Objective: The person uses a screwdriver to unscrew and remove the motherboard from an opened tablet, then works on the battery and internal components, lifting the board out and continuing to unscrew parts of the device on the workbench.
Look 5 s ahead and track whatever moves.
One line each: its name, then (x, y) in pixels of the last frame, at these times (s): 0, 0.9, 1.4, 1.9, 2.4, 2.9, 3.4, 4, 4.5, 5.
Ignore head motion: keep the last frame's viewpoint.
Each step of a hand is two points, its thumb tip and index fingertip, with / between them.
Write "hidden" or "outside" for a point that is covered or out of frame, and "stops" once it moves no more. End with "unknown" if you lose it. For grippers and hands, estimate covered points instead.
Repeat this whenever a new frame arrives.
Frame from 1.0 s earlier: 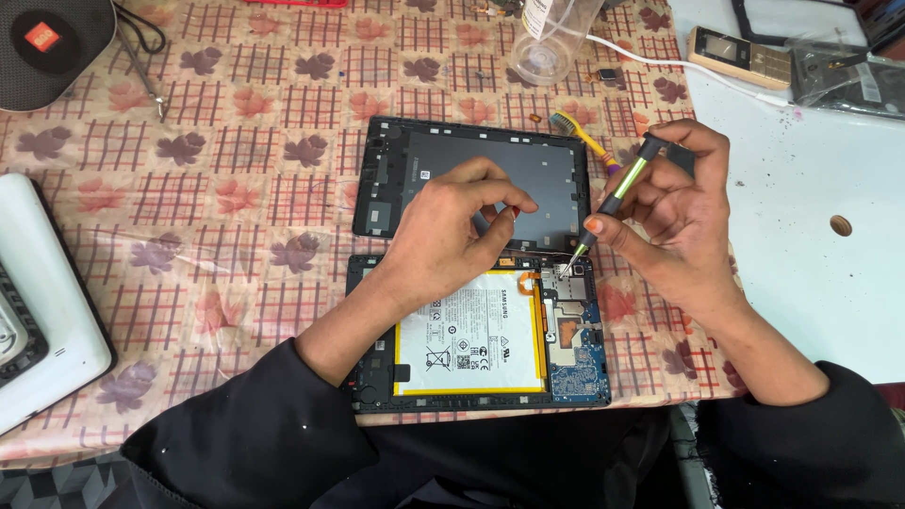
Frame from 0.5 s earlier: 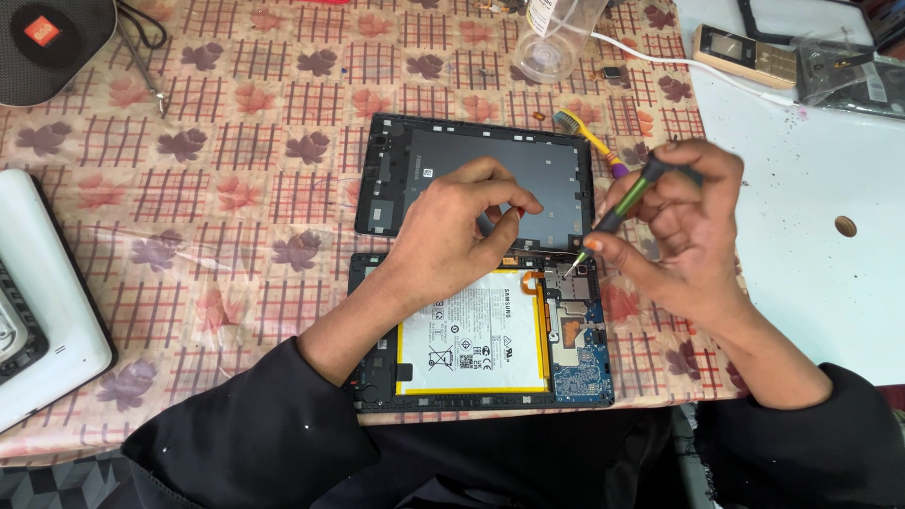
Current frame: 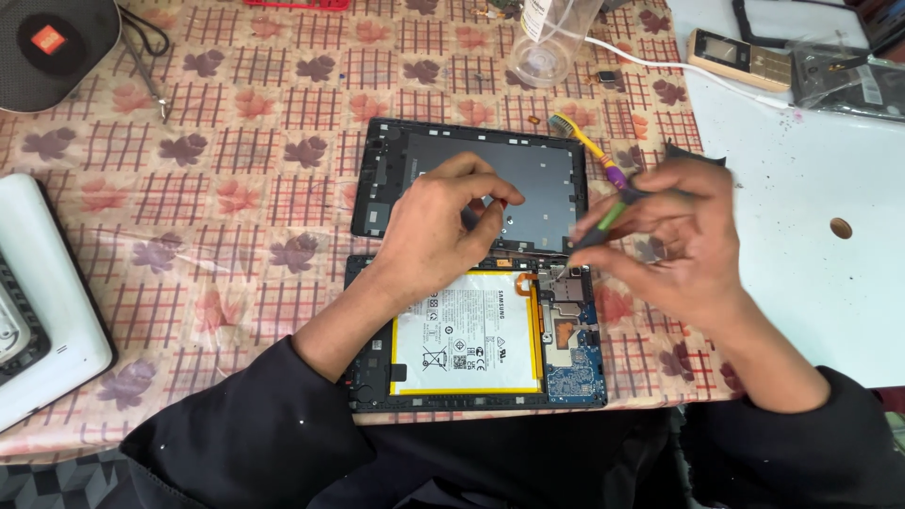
green and black screwdriver: (602, 226) (620, 235) (602, 241) (612, 185) (585, 203) (614, 200) (633, 222) (627, 226) stops
left hand: (496, 211)/(514, 202) (487, 230)/(496, 232) (491, 213)/(499, 211) (489, 212)/(498, 207) (488, 214)/(500, 208) (493, 220)/(507, 215) (517, 255)/(515, 252) (512, 286)/(537, 286) stops
right hand: (583, 247)/(639, 178) (584, 252)/(673, 191) (584, 277)/(631, 216) (597, 197)/(683, 159) (577, 218)/(640, 180) (601, 209)/(681, 154) (628, 238)/(681, 165) (620, 245)/(661, 164) stops

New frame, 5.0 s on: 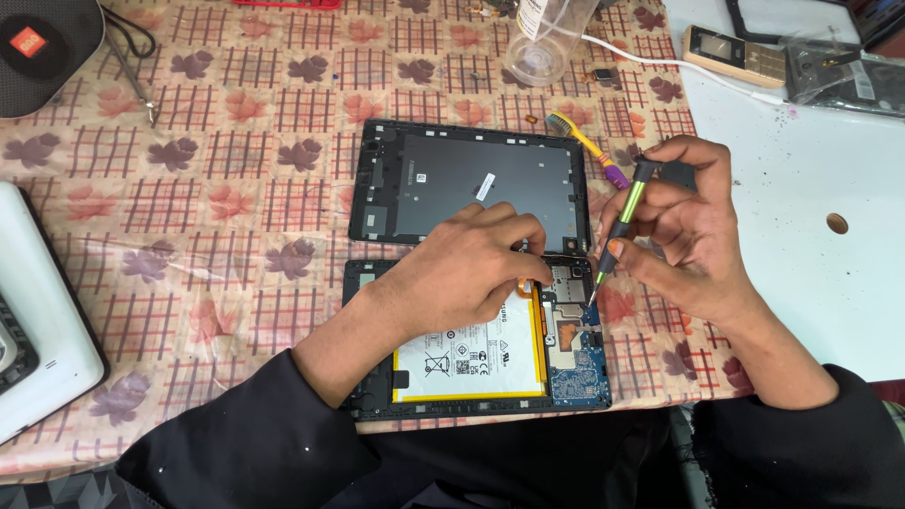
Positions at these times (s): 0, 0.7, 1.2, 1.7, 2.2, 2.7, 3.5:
green and black screwdriver: (622, 223) (621, 222) (621, 223) (619, 224) (626, 220) (619, 229) (635, 255)
left hand: (510, 284)/(537, 285) (510, 284)/(536, 285) (510, 286)/(539, 286) (521, 308)/(569, 306) (525, 311)/(576, 311) (520, 308)/(568, 308) (532, 298)/(556, 286)
right hand: (614, 244)/(656, 161) (611, 242)/(656, 160) (609, 242)/(655, 160) (611, 242)/(655, 158) (618, 238)/(662, 157) (615, 248)/(657, 166) (597, 281)/(683, 208)

